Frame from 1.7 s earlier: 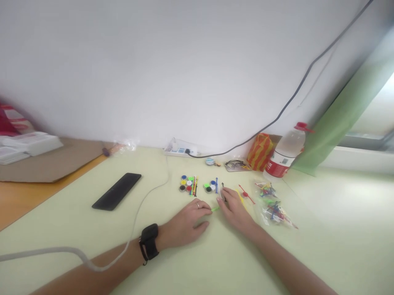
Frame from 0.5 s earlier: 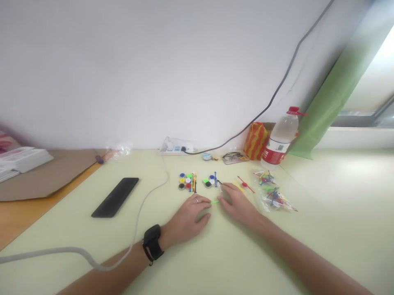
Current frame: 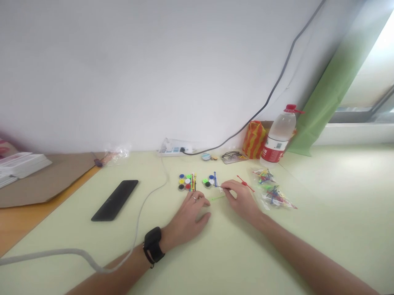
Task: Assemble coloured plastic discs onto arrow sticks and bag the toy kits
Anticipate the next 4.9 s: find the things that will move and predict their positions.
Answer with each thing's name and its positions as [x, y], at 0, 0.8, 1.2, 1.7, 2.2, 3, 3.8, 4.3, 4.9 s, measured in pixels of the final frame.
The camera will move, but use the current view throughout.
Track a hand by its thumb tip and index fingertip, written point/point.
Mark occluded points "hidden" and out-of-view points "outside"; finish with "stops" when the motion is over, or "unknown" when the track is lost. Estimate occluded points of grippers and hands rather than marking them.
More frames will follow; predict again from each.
black arrow stick: [224, 188] [218, 193] [217, 186] [215, 187] [217, 200] [211, 194] [204, 207] [203, 207] [203, 212]
black plastic disc: [207, 184] [207, 184] [207, 184] [207, 184] [207, 196] [206, 203] [206, 204] [205, 203] [206, 209]
left hand: [207, 213]/[212, 207] [209, 217]/[213, 202] [209, 217]/[214, 203] [209, 217]/[214, 203] [208, 215]/[208, 191] [209, 208]/[207, 201] [209, 208]/[212, 204] [209, 208]/[209, 204] [210, 213]/[210, 211]
right hand: [226, 190]/[220, 190] [228, 199]/[216, 200] [228, 195]/[213, 188] [222, 198]/[209, 190] [223, 205]/[215, 209] [219, 198]/[214, 191] [216, 206]/[211, 204] [215, 205]/[212, 206] [215, 209]/[212, 208]

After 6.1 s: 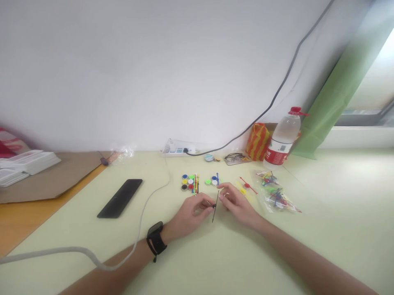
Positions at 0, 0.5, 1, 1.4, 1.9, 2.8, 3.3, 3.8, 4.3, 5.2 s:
black arrow stick: [215, 206] [212, 200] [213, 200] [208, 200] [209, 198] [210, 196] [209, 197] [209, 196] [212, 201] [209, 200]
black plastic disc: [214, 206] [210, 200] [211, 200] [207, 198] [207, 198] [208, 196] [207, 196] [207, 195] [210, 201] [208, 198]
left hand: [213, 210]/[215, 208] [210, 203]/[211, 199] [210, 204]/[211, 200] [207, 196]/[208, 196] [207, 195]/[208, 194] [208, 197]/[209, 194] [208, 196]/[208, 197] [207, 194]/[207, 195] [210, 201]/[210, 200] [209, 194]/[208, 199]
right hand: [221, 195]/[218, 190] [222, 197]/[230, 218] [216, 204]/[220, 212] [216, 205]/[217, 209] [218, 207]/[216, 183] [215, 206]/[216, 209] [215, 208]/[211, 197] [227, 189]/[238, 214] [212, 207]/[216, 211] [220, 201]/[219, 205]

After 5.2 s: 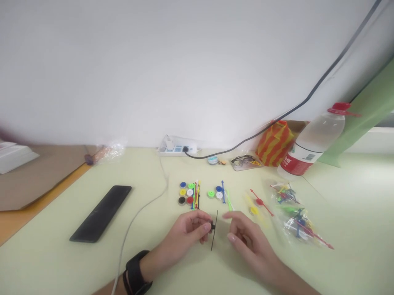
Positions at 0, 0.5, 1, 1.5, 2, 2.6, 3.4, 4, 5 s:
black arrow stick: [214, 229] [213, 226] [212, 224] [213, 226] [214, 227] [221, 242] [215, 234] [212, 225] [211, 226]
black plastic disc: [212, 227] [211, 225] [210, 223] [211, 223] [211, 226] [219, 237] [214, 229] [210, 224] [208, 226]
left hand: [214, 224]/[212, 225] [213, 221]/[210, 225] [212, 219]/[211, 224] [212, 221]/[212, 222] [212, 222]/[211, 223] [221, 238]/[219, 237] [215, 226]/[213, 228] [210, 222]/[210, 224] [209, 220]/[210, 225]
right hand: [229, 234]/[226, 236] [226, 234]/[238, 252] [223, 236]/[222, 234] [220, 243]/[215, 224] [227, 234]/[237, 256] [221, 243]/[228, 256] [228, 230]/[246, 256] [222, 233]/[217, 215] [230, 225]/[230, 231]

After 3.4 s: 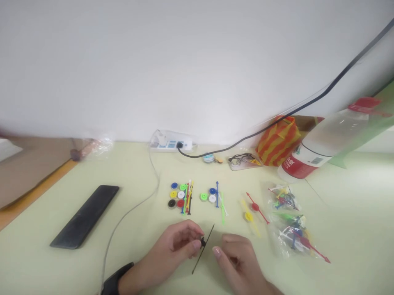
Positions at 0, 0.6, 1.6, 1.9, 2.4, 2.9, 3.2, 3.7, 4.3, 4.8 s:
black arrow stick: [203, 247] [200, 241] [195, 247] [197, 246] [201, 243] [207, 263] [224, 260] [243, 227] hidden hidden
black plastic disc: [203, 243] [198, 238] [193, 244] [195, 243] [199, 239] [207, 260] [223, 260] [245, 228] hidden hidden
left hand: [203, 241]/[202, 239] [198, 235]/[200, 234] [197, 235]/[199, 236] [196, 233]/[196, 238] [199, 231]/[197, 235] [208, 254]/[205, 256] [207, 265]/[210, 263] [211, 278]/[210, 276] [210, 275]/[214, 270] [214, 238]/[222, 217]
right hand: [217, 245]/[236, 273] [211, 246]/[208, 225] [221, 235]/[221, 239] [220, 240]/[219, 240] [218, 244]/[213, 233] [212, 262]/[210, 265] [224, 257]/[226, 261] [245, 225]/[247, 226] [226, 228]/[223, 216] [222, 231]/[221, 222]

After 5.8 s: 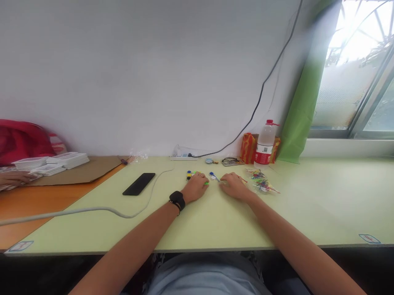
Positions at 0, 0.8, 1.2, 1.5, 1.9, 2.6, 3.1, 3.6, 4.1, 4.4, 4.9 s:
green arrow stick: hidden [205, 186] [208, 192] [209, 190] [210, 191] [209, 192] [210, 194] [211, 191] [210, 186] stops
green plastic disc: [206, 184] [210, 186] [212, 191] [211, 189] [211, 190] [211, 191] [210, 194] [211, 192] [209, 186] stops
left hand: [209, 185]/[209, 186] [214, 190]/[211, 187] [217, 198]/[217, 193] [216, 194]/[215, 192] [216, 194]/[216, 191] [214, 196]/[215, 191] [213, 199]/[213, 196] [215, 195]/[212, 194] [211, 184]/[211, 183] stops
right hand: [221, 185]/[220, 182] [221, 178]/[220, 176] [215, 189]/[212, 191] [216, 190]/[215, 189] [215, 193]/[216, 192] [217, 196]/[217, 197] [217, 196]/[218, 199] [217, 191]/[217, 194] [218, 185]/[214, 181] [216, 189]/[214, 191] [213, 189]/[217, 193]

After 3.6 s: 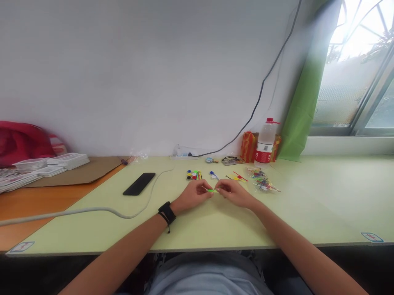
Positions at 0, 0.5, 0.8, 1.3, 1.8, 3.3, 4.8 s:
green arrow stick: [211, 191] [210, 185] [211, 185] [212, 187] [212, 187] [216, 197] [233, 184]
green plastic disc: [212, 192] [209, 185] [210, 185] [211, 187] [211, 186] [213, 193] [234, 184]
left hand: [215, 195]/[213, 193] [211, 183]/[211, 182] [211, 184]/[210, 182] [212, 186]/[211, 184] [213, 188]/[212, 184] [215, 195]/[213, 191] [212, 197]/[212, 198]
right hand: [217, 191]/[217, 194] [218, 184]/[214, 180] [216, 188]/[214, 191] [214, 188]/[217, 192] [215, 186]/[217, 187] [213, 192]/[219, 197] [214, 191]/[213, 187]

